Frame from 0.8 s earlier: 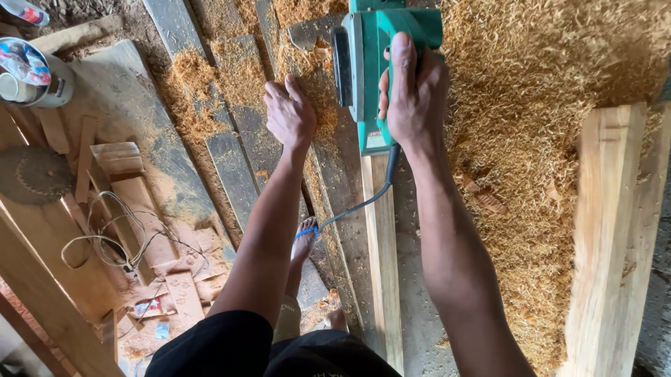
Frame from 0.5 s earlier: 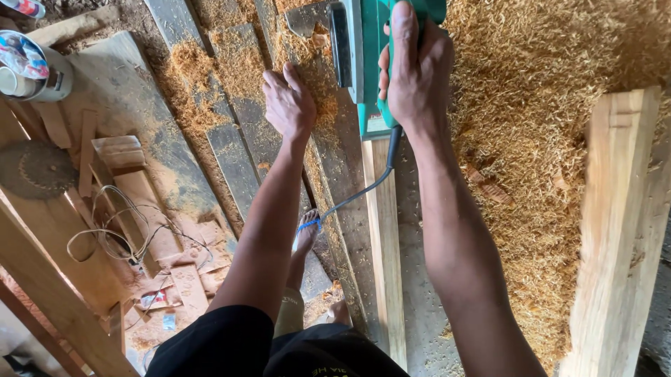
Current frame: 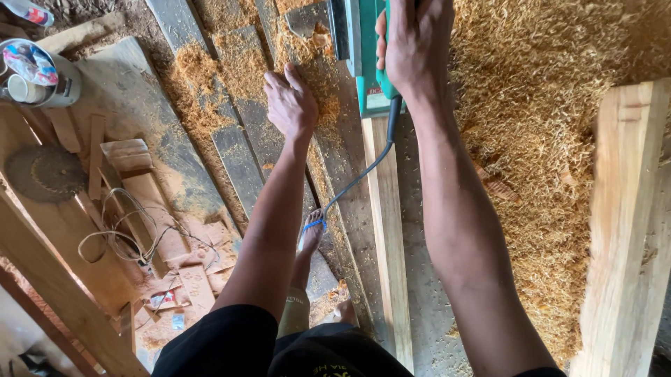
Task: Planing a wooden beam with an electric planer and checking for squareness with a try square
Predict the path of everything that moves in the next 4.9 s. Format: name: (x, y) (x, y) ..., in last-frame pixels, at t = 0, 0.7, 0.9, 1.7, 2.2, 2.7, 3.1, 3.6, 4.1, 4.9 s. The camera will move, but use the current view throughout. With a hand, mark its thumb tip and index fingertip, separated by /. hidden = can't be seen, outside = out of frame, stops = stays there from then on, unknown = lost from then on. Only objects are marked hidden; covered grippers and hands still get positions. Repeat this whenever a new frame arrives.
green electric planer: (372, 37) (493, 336) outside outside outside outside stops
metal try square with dark handle: hidden outside outside (448, 361) (478, 376) outside outside outside outside outside
long pale wooden beam: (385, 209) (385, 209) (385, 209) (385, 209) (385, 209) (385, 209) (385, 260) (391, 322) (372, 309) (364, 298)
left hand: (287, 65)/(274, 75) (292, 78)/(264, 63) (355, 170)/(343, 154) outside/(434, 370) outside outside outside outside outside outside
right hand: outside/(385, 22) outside/(489, 373) outside outside outside outside outside outside outside outside

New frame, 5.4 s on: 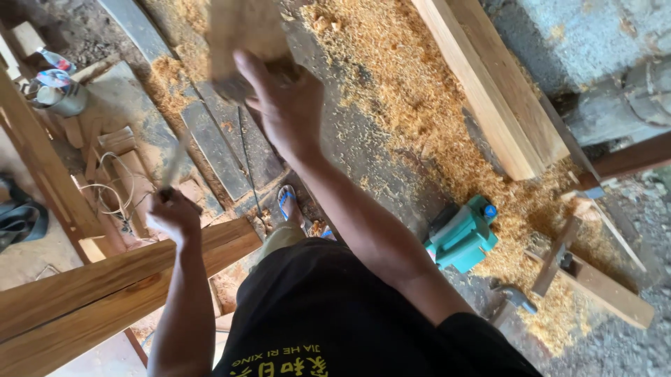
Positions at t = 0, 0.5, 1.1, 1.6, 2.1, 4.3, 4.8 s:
metal try square with dark handle: (174, 162) (268, 12) (301, 8) outside outside outside outside
long pale wooden beam: (247, 31) (246, 29) (243, 12) (256, 12) outside hidden hidden
left hand: (169, 192)/(170, 190) (214, 65)/(211, 52) (229, 52)/(234, 45) (223, 20)/(230, 17) (228, 27)/(233, 27) outside outside
right hand: (244, 66)/(254, 95) (268, 113)/(282, 112) (257, 98)/(283, 87) (246, 69)/(284, 69) (238, 61)/(281, 62) unknown

